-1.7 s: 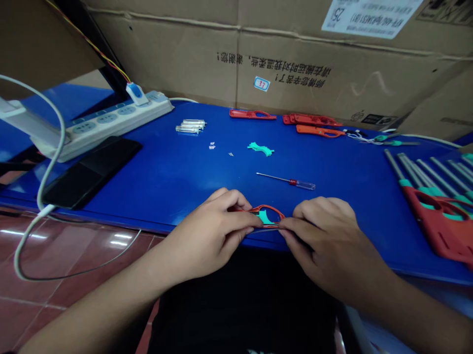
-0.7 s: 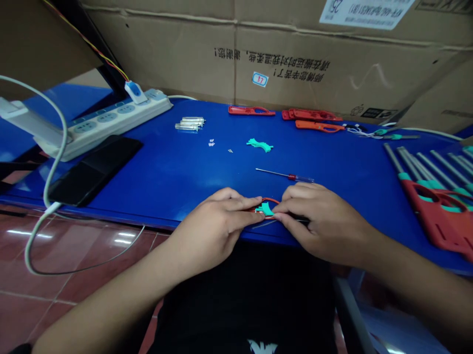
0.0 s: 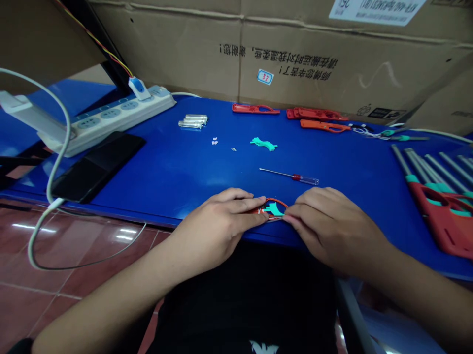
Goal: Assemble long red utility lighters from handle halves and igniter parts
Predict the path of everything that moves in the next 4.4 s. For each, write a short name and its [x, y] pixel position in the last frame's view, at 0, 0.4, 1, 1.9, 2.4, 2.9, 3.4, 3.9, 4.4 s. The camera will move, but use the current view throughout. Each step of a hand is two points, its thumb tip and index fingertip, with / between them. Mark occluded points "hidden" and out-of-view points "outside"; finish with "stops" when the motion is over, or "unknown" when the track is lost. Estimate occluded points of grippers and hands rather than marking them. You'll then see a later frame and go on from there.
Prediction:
left hand: [251, 222]/[276, 216] [249, 221]/[272, 216] [245, 232]/[268, 217] [239, 234]/[269, 220] [239, 232]/[267, 218] [240, 232]/[266, 218] [240, 231]/[266, 219] [252, 213]/[263, 193] [258, 212]/[267, 201]
right hand: [288, 218]/[284, 218] [287, 217]/[283, 217] [287, 215]/[286, 219] [283, 218]/[278, 220] [283, 220]/[281, 220] [283, 220]/[284, 230] [273, 223]/[281, 226] [273, 216]/[280, 220] [275, 209]/[280, 217]

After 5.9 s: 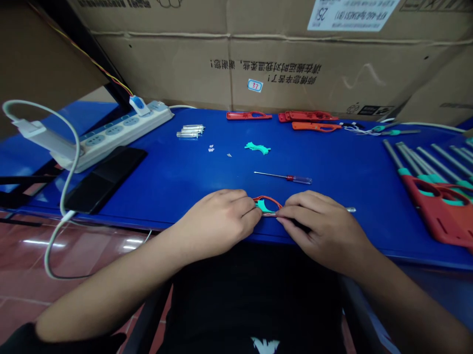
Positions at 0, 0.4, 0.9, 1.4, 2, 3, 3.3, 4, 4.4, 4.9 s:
red lighter handle half with green trigger and metal tube: [266, 206] [264, 205] [261, 205] stops
small clear gas tank: [188, 136] [188, 136] [188, 136] [188, 136] [188, 136] [188, 136] [188, 136] [197, 144] [204, 138] [212, 151]
tiny white plastic valve lever: hidden hidden hidden hidden hidden [208, 148] [209, 146] [221, 136] [228, 130] [224, 133]
left hand: [257, 219]/[257, 215] [250, 211]/[258, 211] [243, 215]/[250, 216] [244, 213]/[251, 216] [244, 218]/[256, 217] [194, 144]/[195, 139] [193, 142]/[194, 135] [204, 146]/[206, 146] [219, 137]/[226, 134] [229, 145]/[234, 149]
right hand: [283, 218]/[275, 217] [283, 217]/[273, 216] [282, 216]/[273, 214] [266, 218]/[261, 217] [265, 216]/[263, 218] [221, 157]/[214, 151] [218, 149]/[214, 151] [233, 148]/[230, 146] [231, 136]/[223, 133] [226, 137]/[221, 133]

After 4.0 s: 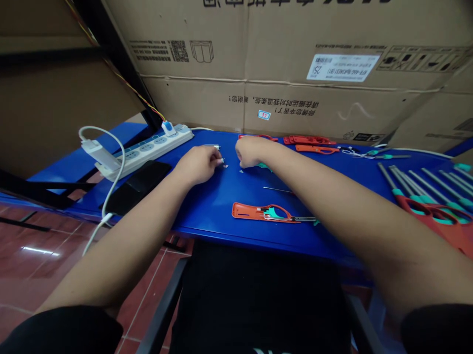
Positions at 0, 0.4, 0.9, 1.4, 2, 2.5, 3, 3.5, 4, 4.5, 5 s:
small clear gas tank: [217, 161] [228, 158] [235, 169] [243, 180] [247, 174] [232, 159] [238, 169] [242, 176] stops
tiny white plastic valve lever: [235, 155] [242, 151] [240, 154] [250, 171] [253, 165] [245, 175] [256, 174] [253, 169] [248, 166] stops
left hand: [221, 163]/[222, 162] [238, 157]/[241, 154] [246, 164]/[248, 167] [248, 184]/[260, 184] [246, 170]/[253, 170] [240, 150]/[240, 148] [248, 169]/[247, 164] [250, 180]/[253, 175] [250, 175]/[252, 175] [249, 173]/[253, 172] [249, 175]/[252, 177]
right hand: [244, 165]/[242, 163] [244, 155]/[237, 152] [242, 156]/[238, 154] [253, 176]/[248, 167] [253, 164]/[247, 164] [252, 180]/[243, 177] [259, 175]/[257, 176] [257, 170]/[254, 171] [254, 169]/[248, 168] stops

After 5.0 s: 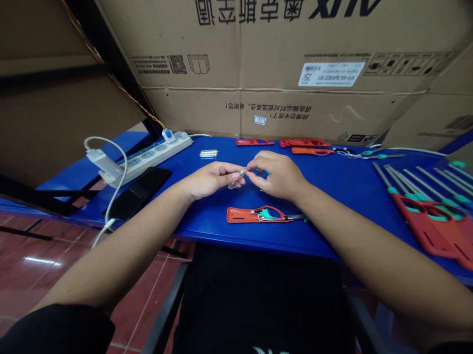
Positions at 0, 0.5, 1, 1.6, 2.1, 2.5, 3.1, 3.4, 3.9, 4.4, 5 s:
small clear gas tank: [236, 179] [236, 178] [239, 176] [240, 174] [239, 174] [241, 176] [241, 176] [241, 204] [246, 216] stops
tiny white plastic valve lever: [245, 171] [249, 171] [251, 171] [248, 172] [248, 173] [249, 176] [249, 175] [248, 202] [252, 216] stops
left hand: [245, 177]/[249, 180] [245, 178]/[251, 175] [244, 178]/[250, 173] [245, 178]/[247, 170] [244, 175]/[246, 170] [243, 175]/[248, 174] [241, 173]/[248, 174] [239, 203]/[246, 199] [248, 221]/[253, 214] stops
right hand: [250, 174]/[247, 173] [253, 172]/[251, 173] [255, 171]/[254, 172] [251, 170]/[253, 170] [255, 171]/[252, 173] [256, 176]/[254, 179] [257, 174]/[254, 177] [266, 212]/[265, 210] [264, 219]/[260, 221] stops

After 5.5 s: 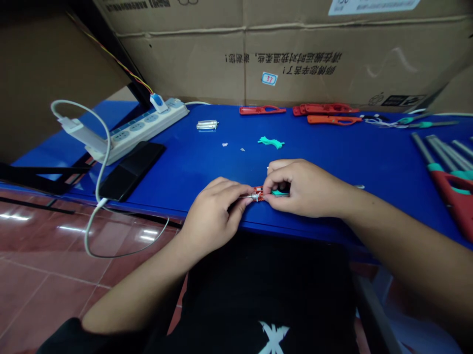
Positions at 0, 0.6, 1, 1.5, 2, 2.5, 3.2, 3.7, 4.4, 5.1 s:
left hand: [252, 200]/[257, 194] [253, 200]/[258, 193] [254, 200]/[259, 194] [255, 201]/[259, 193] [256, 200]/[260, 193] [259, 199]/[264, 193] [258, 200]/[263, 192] [259, 197]/[263, 190] [256, 192]/[263, 191] [254, 189]/[261, 190]
right hand: [271, 197]/[265, 200] [270, 198]/[265, 201] [271, 197]/[265, 201] [267, 196]/[263, 201] [267, 195]/[264, 200] [268, 193]/[264, 196] [270, 194]/[264, 198] [267, 191]/[265, 193] [275, 187]/[269, 191] [287, 184]/[278, 183]

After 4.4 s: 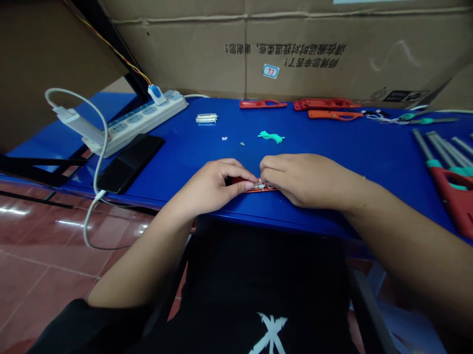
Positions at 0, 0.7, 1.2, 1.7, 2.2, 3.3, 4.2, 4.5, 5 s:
left hand: [255, 186]/[261, 184] [253, 183]/[260, 183] [256, 181]/[259, 167] [272, 186]/[274, 184] [268, 189]/[276, 189] [266, 191]/[275, 190] [265, 189]/[277, 189] [278, 190]/[288, 180] [293, 187]/[304, 187]
right hand: [274, 181]/[268, 186] [286, 177]/[278, 177] [316, 175]/[307, 175] [300, 191]/[290, 188] [295, 190]/[287, 189] [288, 195]/[278, 192] [307, 184]/[296, 186] stops

